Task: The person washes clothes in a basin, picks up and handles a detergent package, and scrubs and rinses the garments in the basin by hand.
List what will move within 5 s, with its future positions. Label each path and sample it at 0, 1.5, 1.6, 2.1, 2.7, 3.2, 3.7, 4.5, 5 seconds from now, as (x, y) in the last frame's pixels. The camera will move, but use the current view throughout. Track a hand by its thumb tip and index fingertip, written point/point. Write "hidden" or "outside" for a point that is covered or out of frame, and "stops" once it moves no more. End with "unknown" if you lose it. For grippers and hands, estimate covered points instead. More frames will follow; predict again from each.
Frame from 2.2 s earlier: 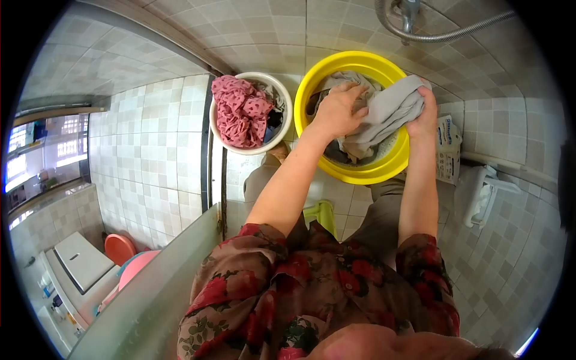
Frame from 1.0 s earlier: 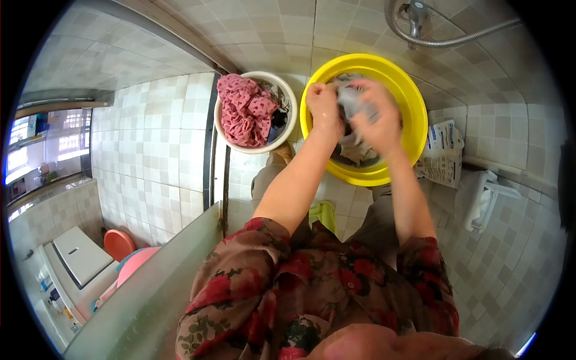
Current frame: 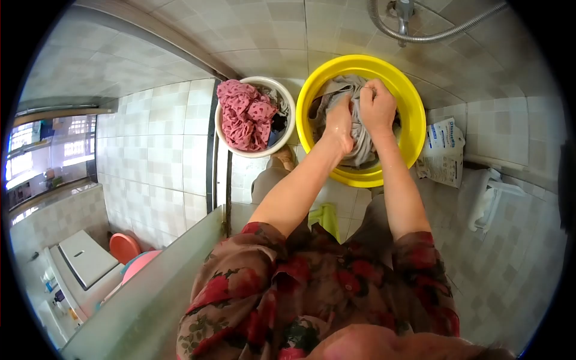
light grey garment: (357, 119) (354, 105) (353, 118) (359, 117) (356, 102) (364, 121) (356, 114) (355, 108) (369, 103)
left hand: (340, 95)/(354, 108) (319, 87)/(336, 99) (354, 96)/(356, 110) (353, 99)/(362, 104) (337, 93)/(343, 100) (369, 98)/(372, 106) (323, 69)/(335, 75) (350, 96)/(361, 104) (351, 99)/(359, 104)
right hand: (360, 91)/(360, 90) (332, 122)/(336, 126) (357, 92)/(359, 101) (363, 90)/(365, 99) (334, 110)/(341, 115) (389, 79)/(381, 81) (370, 91)/(368, 92) (368, 90)/(366, 96) (346, 111)/(347, 113)

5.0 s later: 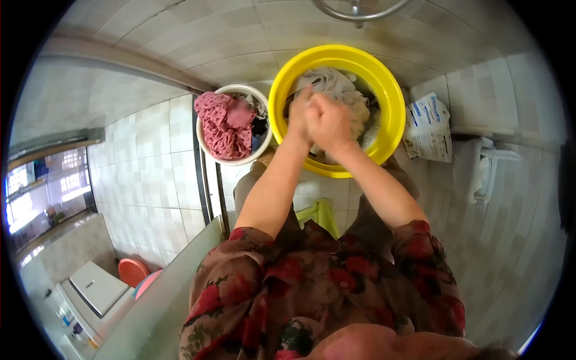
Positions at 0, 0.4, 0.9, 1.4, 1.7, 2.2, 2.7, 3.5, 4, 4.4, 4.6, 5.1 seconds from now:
light grey garment: (337, 92) (326, 112) (335, 106) (372, 104) (359, 107) (307, 105) (328, 99) (332, 111) (338, 114) (350, 101) (356, 103) (372, 91)
left hand: (319, 91)/(328, 94) (289, 70)/(309, 75) (261, 73)/(273, 68) (356, 126)/(356, 126) (309, 82)/(322, 81) (247, 78)/(270, 68) (291, 77)/(315, 74) (313, 95)/(328, 90) (321, 97)/(335, 95) (296, 84)/(296, 68) (331, 72)/(326, 47) (432, 50)/(422, 24)
right hand: (312, 104)/(314, 106) (335, 95)/(338, 79) (365, 97)/(357, 88) (426, 89)/(410, 78) (411, 81)/(402, 76) (332, 113)/(333, 98) (338, 92)/(333, 85) (322, 93)/(333, 86) (351, 84)/(360, 81) (409, 86)/(407, 82) (402, 88)/(401, 89) (353, 133)/(352, 110)

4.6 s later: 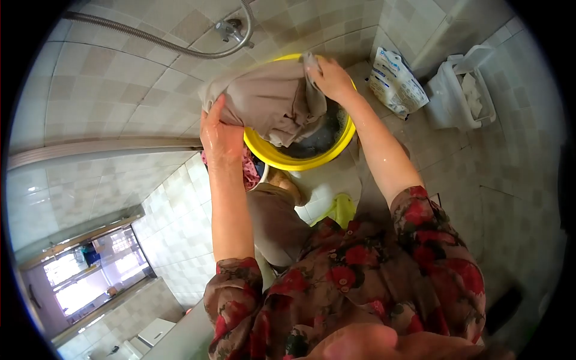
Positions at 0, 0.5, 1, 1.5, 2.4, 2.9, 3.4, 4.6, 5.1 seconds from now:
light grey garment: (270, 101) (262, 88) (294, 102) (287, 106) (280, 105) (287, 96) (266, 114) (273, 128) (285, 113)
left hand: (220, 98)/(218, 84) (206, 61)/(212, 45) (304, 138)/(296, 126) (250, 114)/(261, 118) (244, 113)/(252, 108) (271, 111)/(269, 106) (232, 117)/(241, 106) (243, 118)/(254, 109) (285, 133)/(274, 113)
right hand: (309, 66)/(316, 66) (296, 123)/(291, 106) (307, 82)/(302, 84) (307, 74)/(308, 83) (289, 108)/(287, 104) (293, 67)/(287, 70) (290, 113)/(278, 98) (293, 115)/(287, 102) (284, 90)/(273, 85)

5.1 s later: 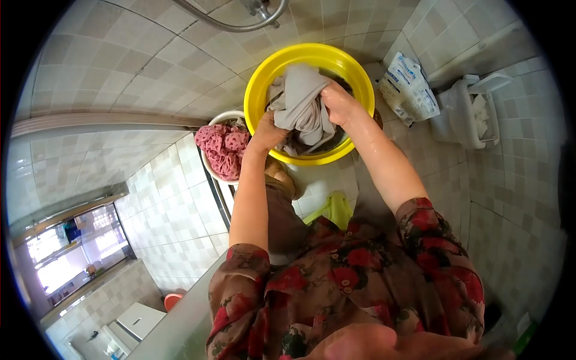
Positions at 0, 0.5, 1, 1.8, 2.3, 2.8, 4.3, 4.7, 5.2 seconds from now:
light grey garment: (301, 103) (292, 110) (281, 104) (297, 94) (295, 99) (279, 102) (284, 103) (281, 103) (297, 95)
left hand: (297, 126)/(288, 102) (250, 104)/(254, 97) (247, 98)/(264, 88) (280, 104)/(278, 96) (256, 95)/(267, 89) (240, 100)/(256, 86) (237, 95)/(248, 86) (238, 94)/(249, 85) (292, 102)/(292, 97)
right hand: (307, 79)/(295, 72) (315, 74)/(319, 65) (283, 97)/(280, 101) (318, 54)/(306, 52) (323, 64)/(322, 55) (282, 114)/(279, 107) (302, 74)/(306, 64) (292, 90)/(288, 85) (302, 62)/(294, 64)

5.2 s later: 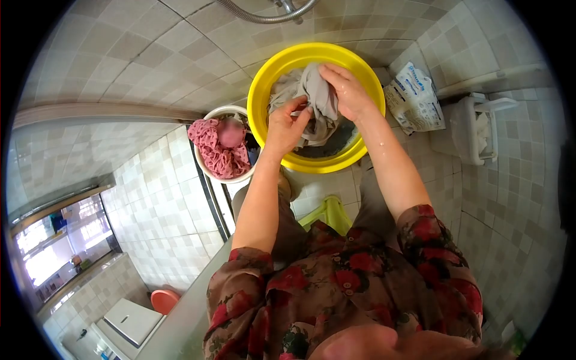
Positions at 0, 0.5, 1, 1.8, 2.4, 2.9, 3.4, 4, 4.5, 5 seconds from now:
light grey garment: (313, 101) (308, 106) (292, 105) (311, 97) (304, 102) (274, 111) (290, 114) (293, 115) (301, 102) (285, 109)
left hand: (307, 108)/(306, 101) (278, 95)/(283, 94) (247, 93)/(258, 85) (282, 101)/(271, 90) (260, 104)/(270, 97) (230, 105)/(227, 97) (258, 113)/(255, 108) (261, 122)/(260, 121) (286, 89)/(297, 100) (268, 87)/(278, 86)
right hand: (324, 67)/(314, 66) (319, 70)/(315, 72) (300, 108)/(299, 103) (346, 57)/(336, 53) (277, 131)/(272, 128) (322, 93)/(320, 79) (321, 135)/(323, 128) (309, 103)/(317, 98) (330, 69)/(326, 51) (300, 94)/(293, 89)

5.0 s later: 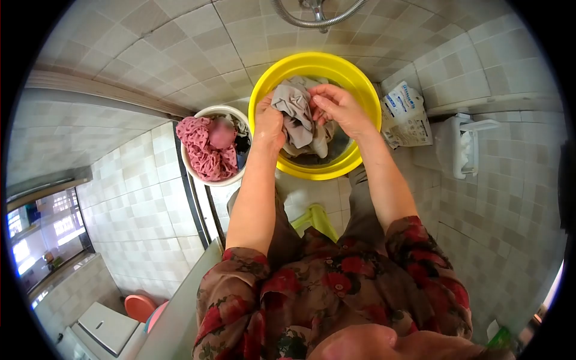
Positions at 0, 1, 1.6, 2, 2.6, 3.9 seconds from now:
light grey garment: (299, 113) (311, 110) (309, 114) (309, 114) (310, 114) (318, 112)
left hand: (285, 89)/(295, 89) (279, 88)/(287, 90) (298, 95)/(303, 104) (303, 105)/(302, 110) (298, 95)/(300, 113) (307, 103)/(303, 105)
right hand: (316, 101)/(308, 95) (346, 75)/(342, 73) (320, 89)/(318, 97) (317, 96)/(316, 100) (313, 104)/(311, 108) (341, 82)/(329, 80)

